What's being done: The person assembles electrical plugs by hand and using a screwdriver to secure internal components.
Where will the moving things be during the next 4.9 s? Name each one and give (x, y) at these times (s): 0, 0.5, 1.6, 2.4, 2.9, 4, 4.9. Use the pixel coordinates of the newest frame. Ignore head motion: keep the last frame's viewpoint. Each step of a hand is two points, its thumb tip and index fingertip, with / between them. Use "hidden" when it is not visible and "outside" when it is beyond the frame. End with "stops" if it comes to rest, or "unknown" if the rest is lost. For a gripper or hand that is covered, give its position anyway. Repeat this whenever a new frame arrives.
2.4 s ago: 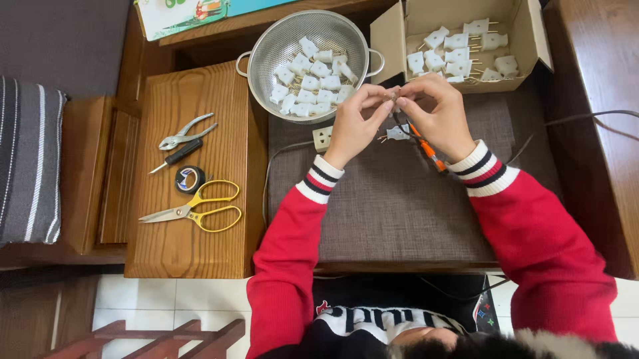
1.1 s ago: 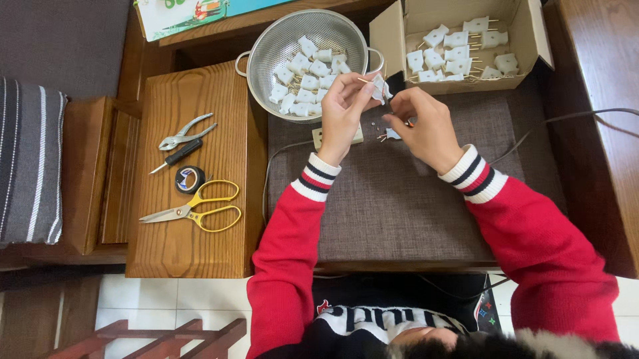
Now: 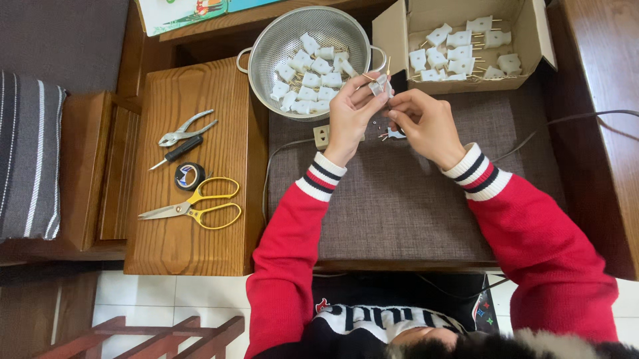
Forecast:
white plug body with brass prongs: (380, 87) (391, 97) (397, 99) (396, 98) (397, 99) (398, 101) (396, 108)
left hand: (388, 95)/(377, 70) (396, 105)/(392, 81) (397, 107)/(399, 79) (396, 104)/(398, 77) (397, 105)/(399, 78) (396, 101)/(398, 82) (395, 100)/(395, 90)
right hand: (391, 113)/(389, 102) (409, 89)/(403, 78) (408, 90)/(405, 89) (408, 89)/(410, 90) (408, 91)/(410, 91) (404, 95)/(406, 98) (404, 101)/(401, 104)

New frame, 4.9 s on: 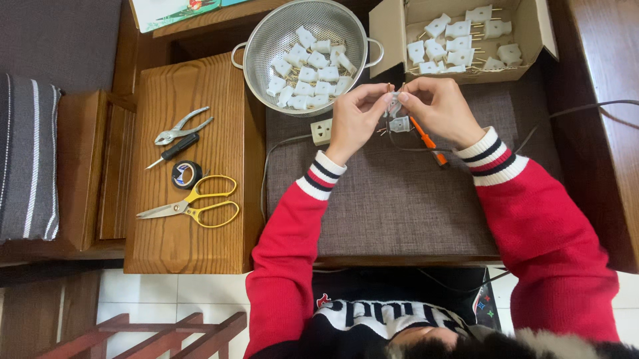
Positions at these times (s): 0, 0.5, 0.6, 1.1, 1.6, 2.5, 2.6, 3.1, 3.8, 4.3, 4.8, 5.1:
right hand: (402, 96)/(399, 98) (400, 92)/(395, 88) (401, 89)/(395, 89) (398, 93)/(396, 90) (396, 98)/(395, 91) (397, 94)/(397, 82) (396, 94)/(398, 84) (394, 100)/(394, 87) (392, 103)/(395, 92) (391, 108)/(395, 96) (387, 115)/(392, 98) (392, 110)/(396, 94)

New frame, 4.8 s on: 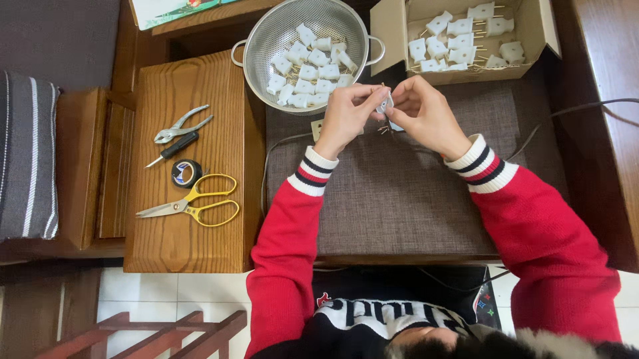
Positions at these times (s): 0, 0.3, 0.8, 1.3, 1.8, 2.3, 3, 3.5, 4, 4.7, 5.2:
white plug cover half: (396, 127) (396, 127) (396, 127) (396, 127) (396, 127) (396, 127) (402, 112) (428, 111) (425, 113) (392, 99) (389, 99)
dark electrical cord: (523, 145) (523, 146) (524, 145) (522, 145) (521, 148) (525, 145) (527, 140) (535, 128) (553, 115) (522, 147) (521, 152)
left hand: (388, 89)/(389, 85) (390, 92)/(390, 87) (382, 84)/(384, 83) (376, 79)/(376, 76) (382, 80)/(381, 77) (380, 80)/(380, 77) (377, 79)/(377, 84) (377, 80)/(377, 81) (378, 81)/(378, 82) (379, 79)/(379, 80) (383, 83)/(385, 85)
right hand: (389, 113)/(393, 96) (393, 109)/(397, 92) (388, 112)/(387, 92) (392, 104)/(389, 88) (392, 105)/(387, 103) (392, 104)/(386, 104) (405, 123)/(403, 103) (429, 123)/(424, 101) (425, 121)/(428, 104) (386, 107)/(392, 88) (386, 107)/(391, 99)

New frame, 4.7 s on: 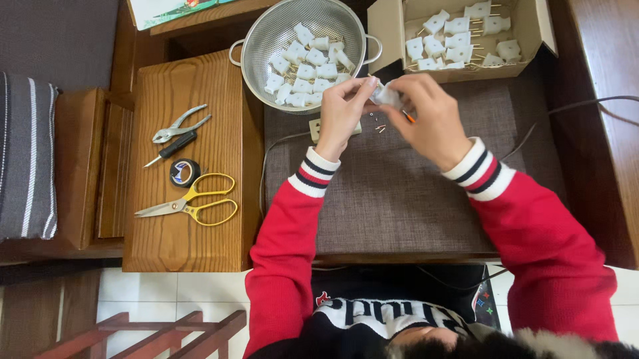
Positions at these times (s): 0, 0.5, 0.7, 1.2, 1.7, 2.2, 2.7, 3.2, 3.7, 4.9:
white plug body with brass prongs: (378, 94) (380, 94) (380, 94) (389, 91) (391, 90) (376, 81) (379, 108) (378, 105) (378, 103) (382, 107)
white plug cover half: (389, 97) (387, 97) (386, 96) (393, 92) (393, 91) (378, 82) (379, 110) (378, 107) (378, 105) (382, 109)
left hand: (377, 78)/(377, 79) (381, 82)/(383, 84) (384, 83)/(386, 85) (394, 95)/(388, 78) (395, 96)/(396, 76) (383, 85)/(380, 63) (381, 113)/(380, 80) (383, 110)/(377, 86) (383, 110)/(376, 85) (391, 114)/(385, 95)
right hand: (384, 106)/(390, 87) (384, 105)/(389, 98) (385, 104)/(389, 96) (388, 101)/(401, 87) (395, 101)/(396, 102) (398, 91)/(394, 82) (386, 121)/(388, 113) (392, 99)/(398, 95) (382, 105)/(381, 102) (384, 97)/(387, 92)

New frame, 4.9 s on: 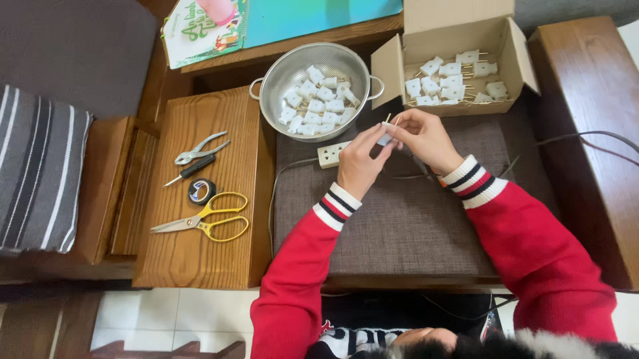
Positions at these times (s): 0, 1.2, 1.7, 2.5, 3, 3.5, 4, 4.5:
white plug body with brass prongs: (385, 136) (375, 121) (374, 122) (386, 129) (387, 130) (383, 127) (372, 121) (361, 118)
white plug cover half: (385, 138) (375, 122) (374, 123) (386, 130) (387, 131) (383, 128) (372, 122) (361, 119)
orange screwdriver: (441, 181) (441, 181) (441, 181) (441, 181) (441, 181) (441, 181) (441, 181) (406, 105)
dark electrical cord: (510, 167) (543, 147) (537, 152) (509, 173) (508, 173) (509, 176) (535, 155) (537, 154)
left hand: (393, 142)/(388, 125) (372, 127)/(372, 119) (370, 127)/(373, 119) (382, 133)/(386, 130) (381, 132)/(387, 132) (376, 131)/(381, 133) (367, 125)/(371, 121) (356, 123)/(359, 119)
right hand: (387, 127)/(389, 123) (414, 154)/(412, 150) (409, 132)/(405, 125) (393, 129)/(393, 127) (392, 130)/(390, 129) (389, 135)/(387, 133) (420, 169)/(439, 165) (413, 110)/(408, 105)

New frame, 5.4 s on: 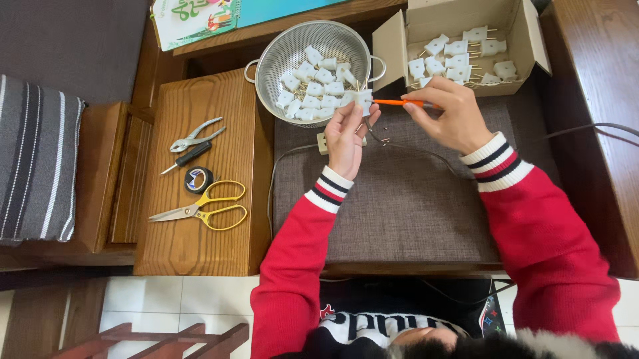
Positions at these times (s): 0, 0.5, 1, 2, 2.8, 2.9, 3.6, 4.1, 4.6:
right hand: (407, 104)/(405, 99) (412, 108)/(403, 96) (410, 101)/(406, 101) (426, 92)/(426, 85) (421, 100)/(429, 91) (414, 97)/(424, 93) (418, 95)/(424, 93) (407, 112)/(404, 104) (407, 107)/(411, 103)

